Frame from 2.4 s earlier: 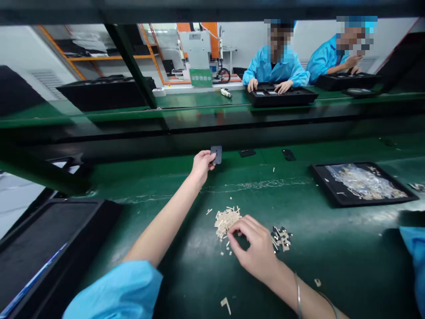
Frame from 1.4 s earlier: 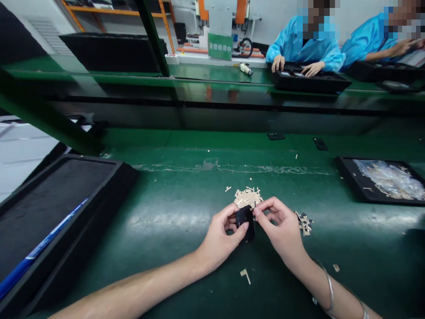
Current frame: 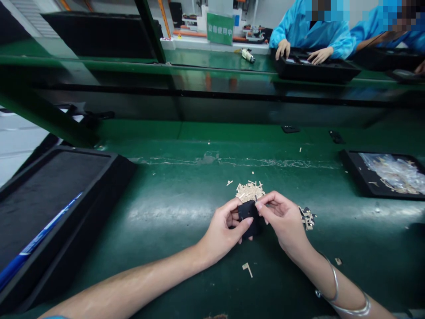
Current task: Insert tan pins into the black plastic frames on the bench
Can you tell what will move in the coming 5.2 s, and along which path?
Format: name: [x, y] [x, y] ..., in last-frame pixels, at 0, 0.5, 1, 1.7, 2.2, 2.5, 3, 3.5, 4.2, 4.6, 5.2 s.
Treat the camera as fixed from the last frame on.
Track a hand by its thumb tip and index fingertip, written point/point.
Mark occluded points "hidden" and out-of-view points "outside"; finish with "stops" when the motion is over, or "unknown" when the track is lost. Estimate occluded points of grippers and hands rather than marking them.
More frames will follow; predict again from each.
black plastic frame: [249, 218] [248, 217] [247, 217] [248, 218] [249, 219] [251, 221] [253, 219] [250, 209] [244, 208] stops
left hand: [259, 219]/[248, 218] [256, 217]/[248, 218] [256, 216]/[251, 212] [257, 217]/[248, 217] [256, 217]/[248, 215] [258, 220]/[249, 217] [257, 219]/[249, 211] [257, 223]/[251, 196] [247, 218]/[253, 195] [251, 220]/[254, 196] [246, 218]/[252, 196]
right hand: [256, 203]/[259, 208] [256, 202]/[258, 206] [262, 198]/[256, 194] [257, 204]/[260, 208] [256, 204]/[260, 208] [260, 201]/[260, 204] [260, 210]/[265, 212] [254, 214]/[258, 214] [253, 215]/[257, 216] [260, 208]/[264, 213] [253, 213]/[260, 212]

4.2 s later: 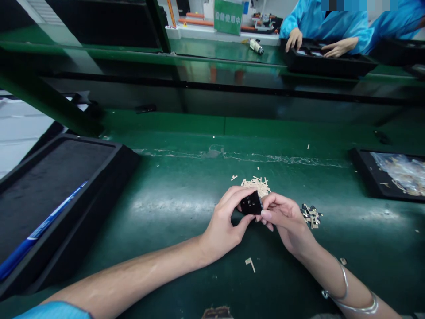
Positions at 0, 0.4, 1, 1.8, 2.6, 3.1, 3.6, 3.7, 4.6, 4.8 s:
black plastic frame: [250, 204] [250, 206] [246, 205] [247, 205] [252, 205] [261, 210] [256, 218] [257, 217] [255, 128] [247, 129]
left hand: [252, 214]/[260, 191] [256, 216]/[260, 193] [251, 214]/[258, 192] [249, 212]/[256, 190] [260, 217]/[261, 191] [255, 203]/[267, 204] [253, 201]/[250, 210] [254, 201]/[248, 210] [246, 195]/[250, 184] [241, 193]/[243, 178]
right hand: [260, 212]/[263, 212] [267, 205]/[270, 210] [259, 209]/[266, 208] [258, 208]/[262, 208] [262, 208]/[269, 210] [268, 196]/[271, 210] [261, 201]/[269, 214] [262, 200]/[267, 211] [273, 126]/[271, 134] [267, 160]/[268, 158]

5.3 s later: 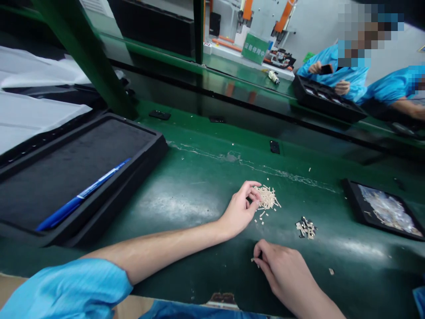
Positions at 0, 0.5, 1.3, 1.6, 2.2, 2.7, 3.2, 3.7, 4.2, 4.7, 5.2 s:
tan L-shaped pin: [254, 260] [265, 207] [268, 206] [267, 208] [266, 205] [265, 206] [267, 211] [266, 211] [265, 206] [266, 213] [266, 214]
left hand: [260, 201]/[263, 186] [269, 208]/[263, 218] [266, 207]/[268, 214] [264, 209]/[268, 216] [266, 205]/[265, 211] [264, 205]/[266, 211] [262, 211]/[266, 219] [262, 212]/[265, 220] [264, 199]/[260, 208] [269, 207]/[261, 215] [270, 210]/[260, 217]
right hand: [262, 257]/[258, 262] [266, 208]/[265, 210] [272, 207]/[270, 207] [271, 209]/[266, 209] [285, 201]/[282, 202] [270, 211]/[265, 208] [271, 213]/[266, 214] [271, 213]/[266, 214] [283, 202]/[276, 199] [270, 217]/[267, 215] [268, 218]/[265, 217]

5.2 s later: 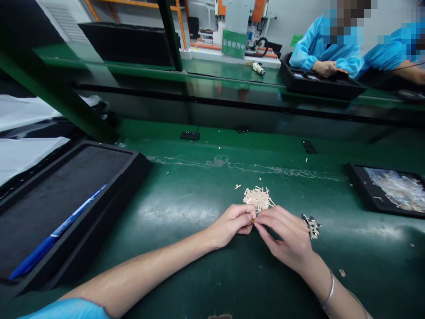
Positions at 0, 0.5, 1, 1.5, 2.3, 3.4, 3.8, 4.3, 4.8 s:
black plastic frame: [190, 136] [190, 136] [205, 133] [261, 179] [262, 214] [260, 213] [258, 214] stops
tan L-shaped pin: [254, 221] [258, 217] [265, 212] [271, 207] [267, 210] stops
left hand: [258, 216]/[249, 224] [244, 182]/[248, 182] [207, 134]/[204, 129] [248, 164]/[243, 170] [268, 215]/[256, 209] [264, 218]/[257, 212] stops
right hand: [259, 224]/[254, 224] [264, 215]/[262, 221] [264, 223]/[259, 227] [274, 208]/[273, 213] [267, 209]/[269, 213] stops

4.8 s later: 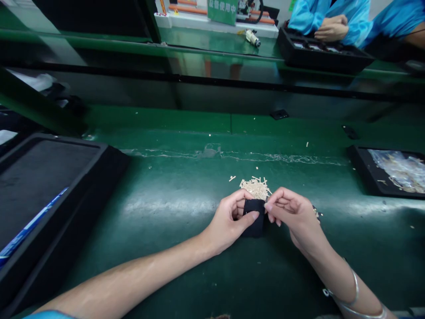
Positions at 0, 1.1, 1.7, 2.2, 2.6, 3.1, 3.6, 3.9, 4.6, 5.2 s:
black plastic frame: [254, 218] [254, 218] [256, 223] [258, 214] [255, 210] [254, 210] [255, 214] [260, 216] [257, 217] [251, 207]
left hand: [263, 212]/[256, 211] [264, 211]/[256, 207] [264, 219]/[257, 211] [269, 232]/[263, 191] [263, 220]/[266, 189] [254, 214]/[267, 193] [253, 213]/[271, 197] [254, 215]/[276, 201] [262, 225]/[267, 191] [259, 217]/[263, 186]
right hand: [264, 205]/[270, 208] [266, 202]/[268, 202] [265, 220]/[271, 211] [266, 216]/[272, 215] [264, 220]/[269, 216] [263, 223]/[269, 218] [263, 228]/[266, 219] [265, 226]/[268, 221] [272, 209]/[272, 213] [265, 205]/[267, 207]

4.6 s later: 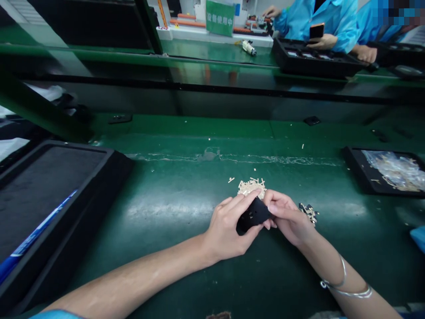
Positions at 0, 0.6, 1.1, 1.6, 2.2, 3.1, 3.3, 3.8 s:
black plastic frame: [254, 215] [249, 206] [252, 210] [255, 213] [251, 199] [227, 227] [226, 234] [221, 134]
left hand: [259, 223]/[262, 190] [256, 215]/[259, 185] [264, 223]/[269, 190] [265, 228]/[272, 197] [253, 204]/[262, 190] [219, 229]/[225, 220] [219, 234]/[222, 234] [225, 129]/[219, 129]
right hand: [267, 206]/[268, 211] [262, 204]/[263, 206] [263, 208]/[261, 197] [257, 222]/[258, 200] [276, 190]/[269, 191] [271, 197]/[266, 194] [266, 200]/[261, 197] [243, 231]/[233, 233]

